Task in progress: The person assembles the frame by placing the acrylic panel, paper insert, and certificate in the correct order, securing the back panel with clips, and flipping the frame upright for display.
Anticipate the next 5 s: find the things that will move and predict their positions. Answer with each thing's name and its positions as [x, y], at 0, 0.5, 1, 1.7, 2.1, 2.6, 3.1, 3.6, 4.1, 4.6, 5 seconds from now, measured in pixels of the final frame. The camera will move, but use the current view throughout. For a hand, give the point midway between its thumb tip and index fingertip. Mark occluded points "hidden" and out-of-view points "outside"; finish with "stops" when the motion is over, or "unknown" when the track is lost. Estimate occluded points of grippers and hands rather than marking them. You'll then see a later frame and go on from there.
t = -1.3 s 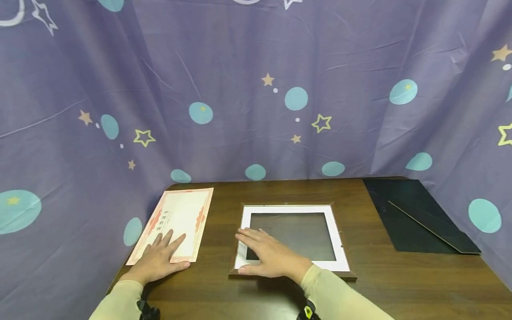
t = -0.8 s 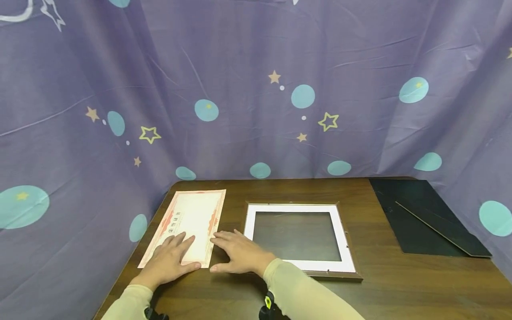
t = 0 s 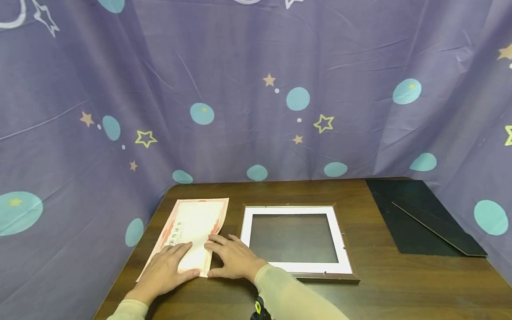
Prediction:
paper certificate with red border: [190, 236] [195, 236] [193, 233] [203, 231] [209, 227] [246, 224] [282, 219] [295, 221] [294, 215] [295, 215] [283, 220]
left hand: [189, 257] [192, 259] [193, 261] [195, 253] [198, 256] [214, 247] [242, 236] [262, 236] [252, 223] [252, 221] [252, 225]
right hand: [199, 260] [199, 258] [203, 248] [208, 241] [213, 237] [256, 225] [300, 221] [312, 223] [305, 226] [292, 230] [281, 241]

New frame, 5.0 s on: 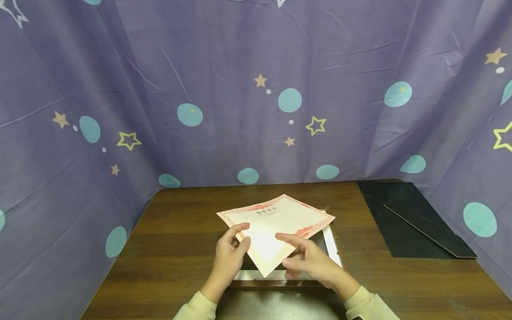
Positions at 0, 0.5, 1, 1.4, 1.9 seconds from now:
paper certificate with red border: [275, 227] [262, 225] [259, 228] [260, 226] [264, 215]
left hand: [243, 232] [235, 226] [225, 219] [242, 227] [233, 221]
right hand: [274, 248] [266, 241] [244, 236] [244, 231] [268, 213]

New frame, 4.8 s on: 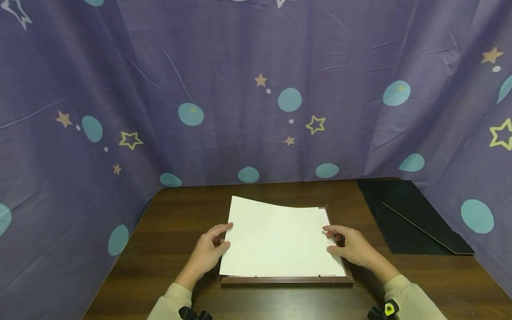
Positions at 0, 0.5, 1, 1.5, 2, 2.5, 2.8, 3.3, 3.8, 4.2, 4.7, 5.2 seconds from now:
left hand: [225, 234] [227, 236] [231, 236] [235, 237] [235, 241] [235, 243] [235, 243] [235, 244] [245, 244] [244, 244] [242, 243] [240, 241]
right hand: [319, 239] [319, 240] [319, 240] [321, 238] [321, 239] [322, 239] [322, 239] [322, 239] [318, 236] [317, 236] [314, 235] [346, 221]

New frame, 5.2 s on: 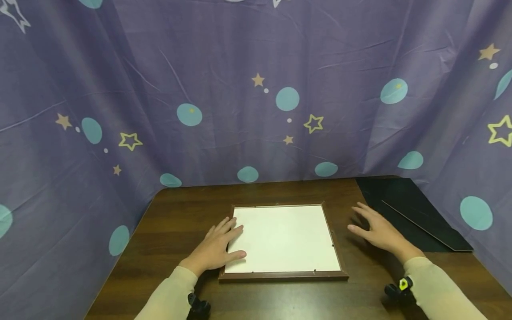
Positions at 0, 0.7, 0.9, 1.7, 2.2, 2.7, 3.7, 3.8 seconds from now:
black frame back panel with stand: [407, 213] [399, 214] [386, 216] [377, 219] [377, 220] [370, 210] [350, 206] [349, 206]
right hand: [345, 219] [369, 227] [357, 231] [370, 223] [373, 223] [370, 215] [347, 212] [346, 212]

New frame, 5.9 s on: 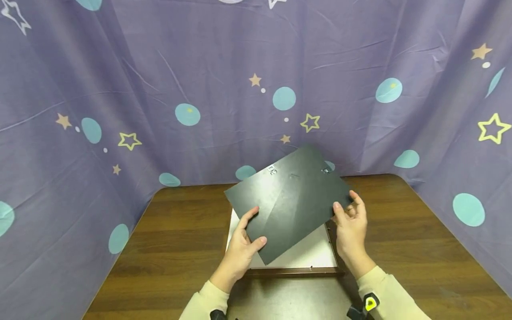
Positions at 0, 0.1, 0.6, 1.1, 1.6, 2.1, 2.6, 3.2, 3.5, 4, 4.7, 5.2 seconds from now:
black frame back panel with stand: [290, 201] [286, 203] [279, 212] [271, 221] [270, 228] [272, 232] [275, 233] [270, 231] [270, 233] [273, 232] [278, 230] [280, 233]
left hand: [257, 223] [249, 223] [226, 218] [220, 224] [220, 230] [222, 233] [223, 233] [219, 230] [219, 232] [221, 230] [226, 226] [228, 231]
right hand: [335, 197] [342, 196] [324, 213] [314, 230] [314, 236] stops

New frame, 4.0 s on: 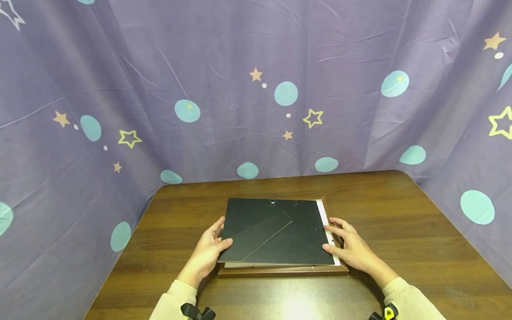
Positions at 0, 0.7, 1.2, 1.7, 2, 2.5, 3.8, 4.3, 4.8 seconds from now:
left hand: [222, 228] [227, 225] [229, 229] [233, 232] [240, 235] [244, 254] [242, 250] [240, 253] [239, 255]

